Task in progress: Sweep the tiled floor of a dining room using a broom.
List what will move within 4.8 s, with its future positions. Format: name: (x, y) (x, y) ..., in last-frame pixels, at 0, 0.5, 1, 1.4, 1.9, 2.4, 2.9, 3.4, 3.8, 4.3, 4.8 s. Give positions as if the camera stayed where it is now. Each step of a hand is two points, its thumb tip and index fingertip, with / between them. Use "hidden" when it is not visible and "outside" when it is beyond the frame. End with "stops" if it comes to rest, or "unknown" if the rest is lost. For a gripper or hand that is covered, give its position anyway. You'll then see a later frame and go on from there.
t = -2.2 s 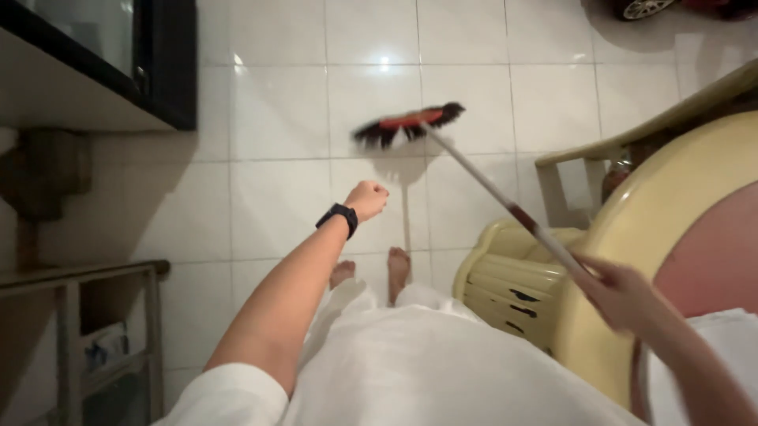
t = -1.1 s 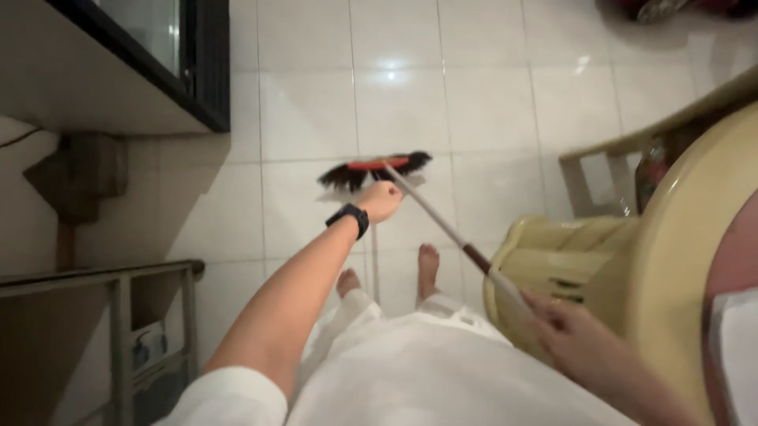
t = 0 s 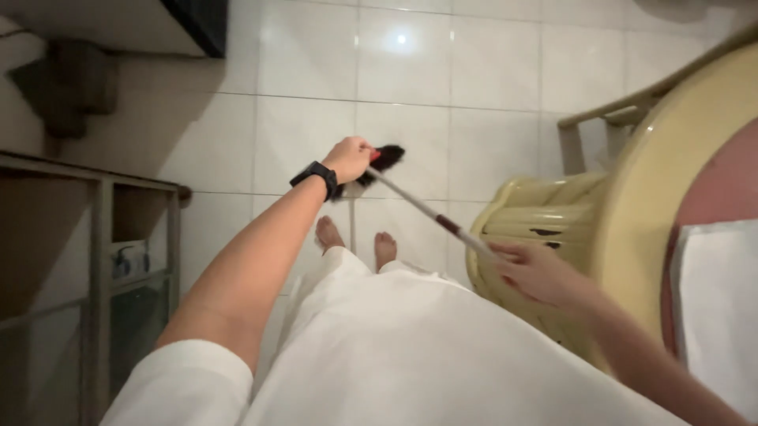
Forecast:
broom with red head and black bristles: (415, 202) (367, 118) (324, 167) (284, 149) (339, 27) (226, 95) (99, 91) (185, 106) (109, 56) (84, 96) (189, 85)
left hand: (369, 150)/(367, 158) (342, 170)/(347, 170) (327, 174)/(328, 182) (314, 174)/(313, 189) (314, 137)/(311, 129) (291, 109)/(300, 76) (181, 117)/(185, 116) (254, 122)/(257, 116) (195, 59)/(199, 45) (178, 118)/(182, 114) (263, 86)/(277, 78)
right hand: (495, 266)/(482, 249) (388, 177)/(395, 163) (357, 259)/(370, 240) (305, 225)/(311, 211) (385, 79)/(387, 88) (322, 92)/(332, 97) (169, 117)/(171, 108) (236, 98)/(235, 92) outside/(196, 6) (118, 56)/(126, 82) outside/(229, 15)

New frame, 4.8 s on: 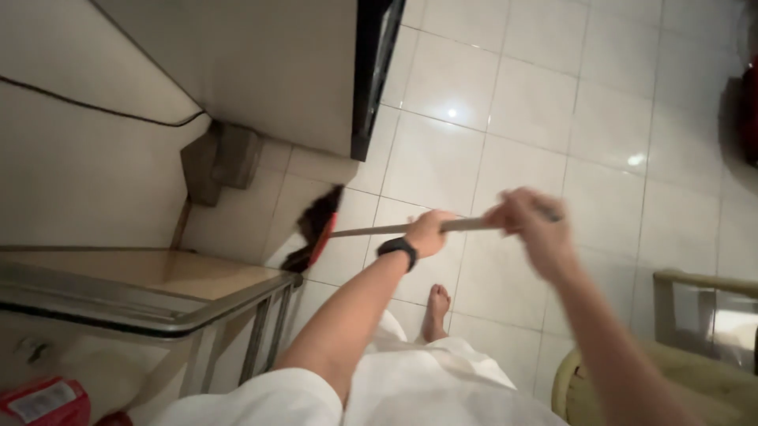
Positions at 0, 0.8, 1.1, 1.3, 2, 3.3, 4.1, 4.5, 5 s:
broom with red head and black bristles: (391, 230) (386, 207) (486, 216) (504, 203) (511, 223) (590, 182) (561, 333) (563, 325) (539, 373)
left hand: (442, 230)/(458, 225) (422, 223)/(432, 216) (521, 226)/(523, 220) (530, 215)/(531, 206) (516, 223)/(527, 215) (592, 201)/(605, 211) (566, 425)/outside (540, 389)/(543, 391) (510, 424)/outside
right hand: (513, 194)/(499, 203) (510, 216)/(501, 229) (641, 191)/(650, 217) (692, 175)/(696, 211) (637, 183)/(646, 209) outside outside outside outside

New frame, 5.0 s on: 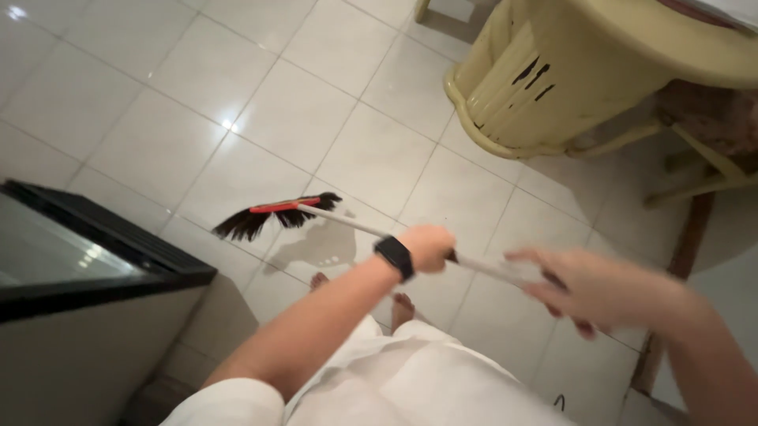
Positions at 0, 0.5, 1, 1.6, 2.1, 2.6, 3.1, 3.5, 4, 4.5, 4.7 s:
broom with red head and black bristles: (379, 233) (424, 303) (305, 253) (243, 253) (138, 219) (152, 263) (136, 176) (253, 190) (240, 121) (314, 147) (322, 168)
left hand: (435, 258)/(443, 258) (492, 356)/(500, 360) (367, 289)/(370, 284) (305, 259)/(304, 251) (194, 236)/(203, 239) (198, 242)/(211, 246) (176, 213)/(199, 221) (229, 171)/(229, 178) (240, 169)/(238, 177) (249, 158)/(242, 163) (261, 157)/(262, 163)
right hand: (529, 293)/(512, 265) outside/(579, 397) (391, 315)/(382, 299) (321, 336)/(318, 306) (203, 261)/(202, 252) (226, 299)/(226, 272) (179, 207)/(191, 192) (329, 242)/(330, 224) (287, 156)/(288, 154) (413, 150)/(405, 140) (408, 180)/(400, 168)

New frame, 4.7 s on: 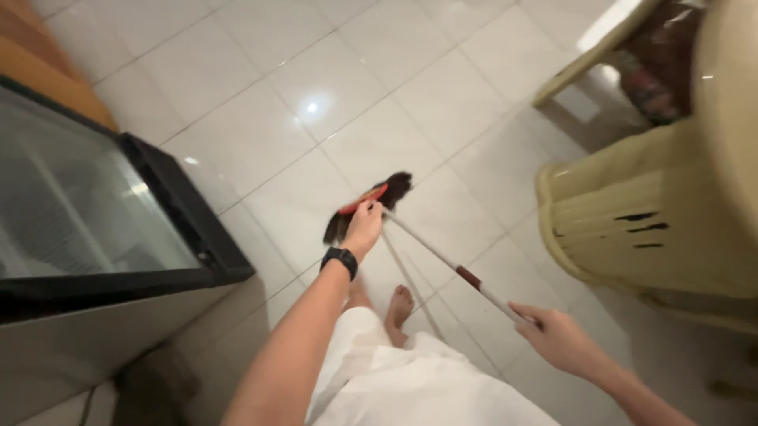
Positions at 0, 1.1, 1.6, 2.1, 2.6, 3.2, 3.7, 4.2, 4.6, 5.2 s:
broom with red head and black bristles: (434, 251) (440, 187) (457, 174) (508, 191) (453, 119) (547, 173) (543, 54) outside outside outside
left hand: (378, 201)/(373, 201) (391, 168)/(382, 169) (426, 175)/(407, 172) (458, 185)/(442, 181) (442, 147)/(426, 142) (479, 109)/(474, 114) (495, 93)/(489, 100) (491, 62)/(491, 71) (477, 39)/(475, 51) outside
right hand: (519, 322)/(514, 300) (519, 248)/(510, 231) (557, 245)/(542, 227) (578, 241)/(565, 225) (507, 170)/(497, 161) (581, 261)/(573, 250) (576, 108)/(569, 105) (572, 37)/(564, 25) (599, 21)/(587, 19) outside

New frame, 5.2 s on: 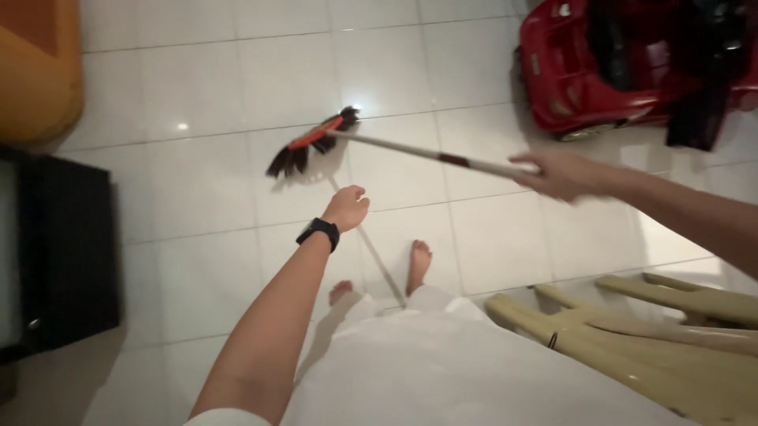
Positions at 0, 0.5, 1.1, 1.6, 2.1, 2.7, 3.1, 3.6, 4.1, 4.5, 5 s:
broom with red head and black bristles: (409, 149) (391, 157) (608, 229) (489, 193) (531, 183) (458, 177) (503, 168) (438, 128) (567, 103) (517, 51) (549, 35)
left hand: (365, 198)/(361, 189) (425, 179)/(422, 172) (442, 182)/(435, 171) (432, 180)/(423, 169) (482, 168)/(476, 153) (476, 166)/(473, 150) (444, 157)/(439, 144) (430, 120)/(421, 111) (484, 70)/(473, 67) (490, 52)/(478, 51) (479, 33)/(469, 29)
right hand: (519, 181)/(514, 162) (433, 214)/(441, 217) outside/(755, 255) (583, 242)/(581, 243) (633, 221)/(621, 209) (500, 237)/(493, 209) (604, 220)/(591, 203) (516, 167)/(503, 152) (707, 132)/(684, 121) (612, 77)/(592, 63) (683, 42)/(661, 35)

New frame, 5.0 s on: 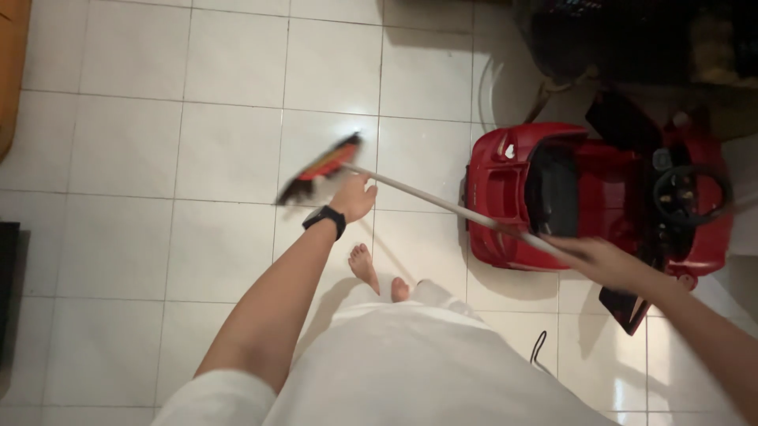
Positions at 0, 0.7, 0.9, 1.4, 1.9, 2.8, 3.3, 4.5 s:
broom with red head and black bristles: (444, 204) (368, 162) (420, 177) (373, 185) (357, 239) (252, 237) (179, 264) (89, 227)
left hand: (375, 187)/(371, 177) (396, 187)/(383, 179) (399, 192)/(386, 184) (381, 222)/(367, 217) (286, 252)/(277, 246) (182, 252)/(179, 243) (160, 258)/(165, 245) (69, 288)/(79, 270)
right hand: (557, 256)/(545, 236) (444, 184)/(436, 177) (515, 204)/(493, 186) (436, 200)/(427, 192) (433, 251)/(426, 229) (339, 255)/(335, 234) (224, 306)/(233, 289) (116, 280)/(132, 276)

